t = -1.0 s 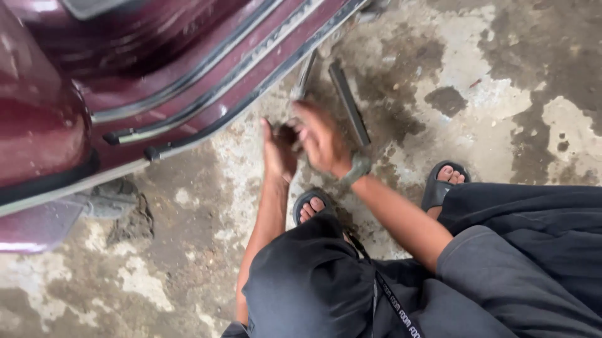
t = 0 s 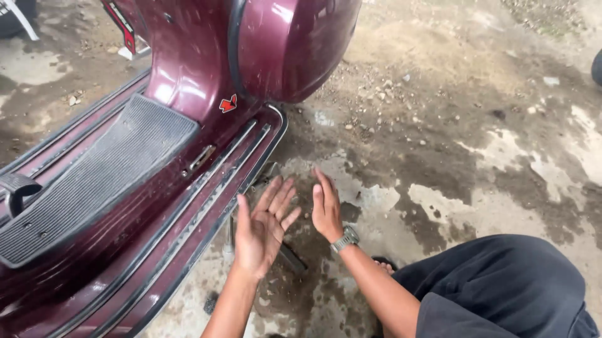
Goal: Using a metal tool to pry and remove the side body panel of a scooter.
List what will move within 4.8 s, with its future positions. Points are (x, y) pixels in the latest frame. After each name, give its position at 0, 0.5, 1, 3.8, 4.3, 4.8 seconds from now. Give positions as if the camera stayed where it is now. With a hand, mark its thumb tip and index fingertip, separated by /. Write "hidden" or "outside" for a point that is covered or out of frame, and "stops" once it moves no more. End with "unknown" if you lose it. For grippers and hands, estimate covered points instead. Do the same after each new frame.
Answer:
left hand: (232, 195)/(280, 177) (278, 114)/(306, 126) outside unknown
right hand: (318, 186)/(314, 168) (344, 136)/(336, 118) outside unknown

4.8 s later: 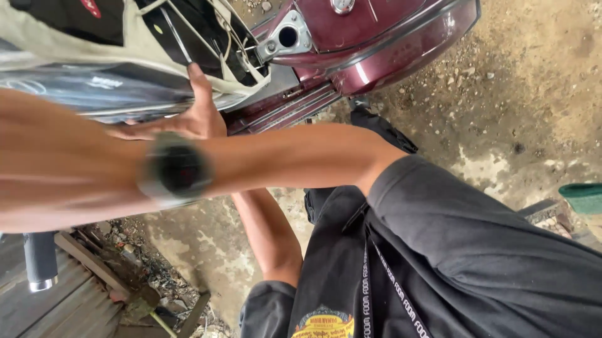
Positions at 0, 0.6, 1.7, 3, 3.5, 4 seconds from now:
black scooter seat: (122, 56) (131, 81) (172, 113) stops
maroon scooter side panel: (409, 52) (409, 52) (409, 52) (422, 45) (425, 42) (424, 50)
left hand: (169, 90)/(87, 118) (174, 96)/(95, 166) (325, 101)/(319, 99) (336, 64)/(341, 68) (317, 80)/(326, 81) (317, 101)/(328, 100)

